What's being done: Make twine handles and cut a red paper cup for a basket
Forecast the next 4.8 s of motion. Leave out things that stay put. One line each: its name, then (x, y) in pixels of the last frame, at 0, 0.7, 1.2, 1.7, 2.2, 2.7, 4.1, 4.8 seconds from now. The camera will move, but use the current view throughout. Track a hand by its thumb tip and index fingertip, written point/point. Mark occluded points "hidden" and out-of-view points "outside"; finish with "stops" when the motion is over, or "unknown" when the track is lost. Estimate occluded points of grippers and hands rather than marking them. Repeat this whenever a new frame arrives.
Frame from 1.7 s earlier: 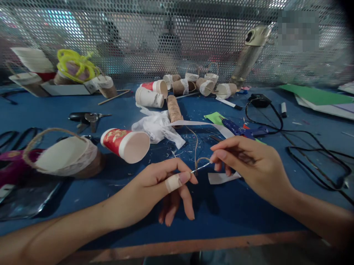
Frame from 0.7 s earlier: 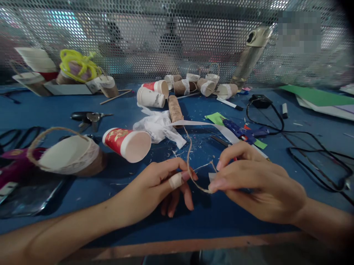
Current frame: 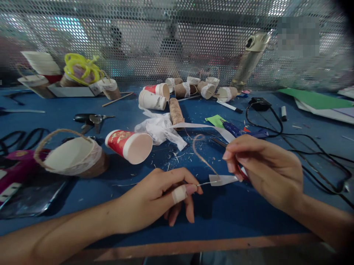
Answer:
spool of brown twine: (176, 113) (176, 113) (173, 110) (197, 115) (177, 145) (181, 144) stops
thin silver wire: (203, 184) (208, 202) (209, 203) (208, 202) (202, 190) (199, 181) (199, 175) (200, 177)
left hand: (196, 186)/(198, 198) (196, 202)/(202, 217) (197, 203)/(202, 218) (196, 203)/(200, 217) (191, 192)/(197, 203) (192, 183)/(194, 198) (196, 183)/(195, 192) (195, 179)/(198, 194)
right hand: (240, 157)/(234, 152) (192, 127)/(188, 132) (162, 116)/(174, 129) (204, 103)/(200, 114) (213, 160)/(190, 154) (208, 181)/(203, 175) (210, 174)/(204, 168) (209, 176)/(207, 168)

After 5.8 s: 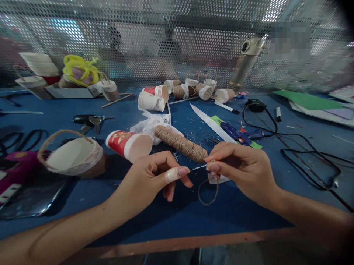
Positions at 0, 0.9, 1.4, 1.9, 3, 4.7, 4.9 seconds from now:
thin silver wire: (196, 169) (194, 169) (195, 172) (195, 173) (194, 174) (201, 205) (199, 192)
left hand: (191, 167)/(180, 180) (192, 177)/(174, 176) (193, 183)/(172, 182) (194, 185)/(175, 184) (196, 200)/(198, 168) (196, 207)/(192, 204) (192, 194)/(188, 194)
right hand: (207, 168)/(209, 165) (206, 167)/(208, 167) (205, 171)/(206, 169) (205, 174)/(206, 172) (207, 169)/(210, 171) (209, 207)/(208, 208) (207, 195)/(207, 197)

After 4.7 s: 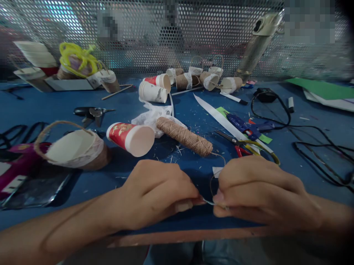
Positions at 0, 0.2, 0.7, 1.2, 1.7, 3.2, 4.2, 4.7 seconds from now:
thin silver wire: (207, 202) (205, 187) (204, 173) (200, 161) (202, 159) (208, 167) stops
left hand: (201, 203)/(197, 200) (197, 189)/(193, 189) (200, 175)/(190, 183) (201, 169)/(193, 171) (198, 162)/(192, 171) (199, 174)/(203, 185) (201, 172)/(205, 182) (201, 174)/(203, 185)
right hand: (217, 205)/(215, 205) (215, 192)/(215, 194) (208, 180)/(209, 174) (207, 156)/(210, 157) (213, 157)/(212, 154) (218, 160)/(224, 158) (220, 161)/(227, 157) (222, 156)/(228, 153)

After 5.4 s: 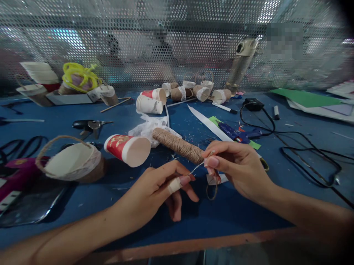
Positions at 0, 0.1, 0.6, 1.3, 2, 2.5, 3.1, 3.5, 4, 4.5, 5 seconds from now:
left hand: (192, 176)/(189, 185) (193, 178)/(191, 188) (193, 187)/(196, 184) (193, 178)/(192, 187) (195, 184)/(195, 191) (190, 175)/(191, 183) (193, 182)/(196, 188) (192, 179)/(188, 186) (193, 182)/(194, 190) (195, 186)/(192, 193) (195, 184)/(196, 194)

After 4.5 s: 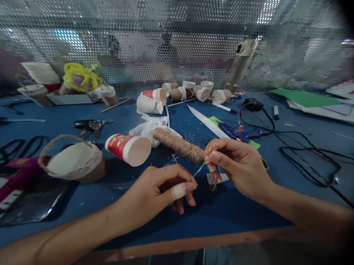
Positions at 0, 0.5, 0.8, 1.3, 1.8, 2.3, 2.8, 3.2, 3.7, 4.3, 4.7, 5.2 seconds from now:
left hand: (195, 185)/(192, 191) (196, 183)/(196, 192) (197, 187)/(196, 196) (194, 180)/(195, 189) (197, 186)/(199, 195) (195, 187)/(197, 198) (196, 187)/(198, 193) (194, 184)/(196, 192) (197, 186)/(198, 195) (198, 190)/(198, 197) (195, 188)/(201, 190) (193, 184)/(201, 185)
right hand: (207, 155)/(207, 159) (209, 159)/(209, 158) (210, 162)/(215, 161) (207, 163)/(210, 161) (208, 163)/(213, 164) (208, 159)/(211, 161) (206, 157)/(211, 159) (207, 159)/(208, 158) (207, 155)/(208, 161) (210, 159)/(213, 164) (209, 155)/(212, 160) (207, 153)/(209, 156)

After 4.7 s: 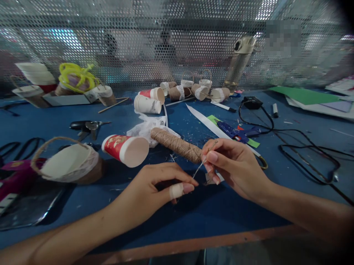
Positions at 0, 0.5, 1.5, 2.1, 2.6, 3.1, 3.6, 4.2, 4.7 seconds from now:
thin silver wire: (197, 171) (196, 169) (193, 172) (193, 174) (196, 172) (197, 178) (197, 173) (198, 178) (196, 172)
left hand: (193, 189)/(198, 191) (191, 185)/(199, 186) (191, 188)/(192, 195) (193, 186)/(191, 192) (189, 188)/(192, 194) (194, 194)/(195, 202) (192, 192)/(196, 195) (196, 194)/(203, 202) (192, 187)/(196, 197)

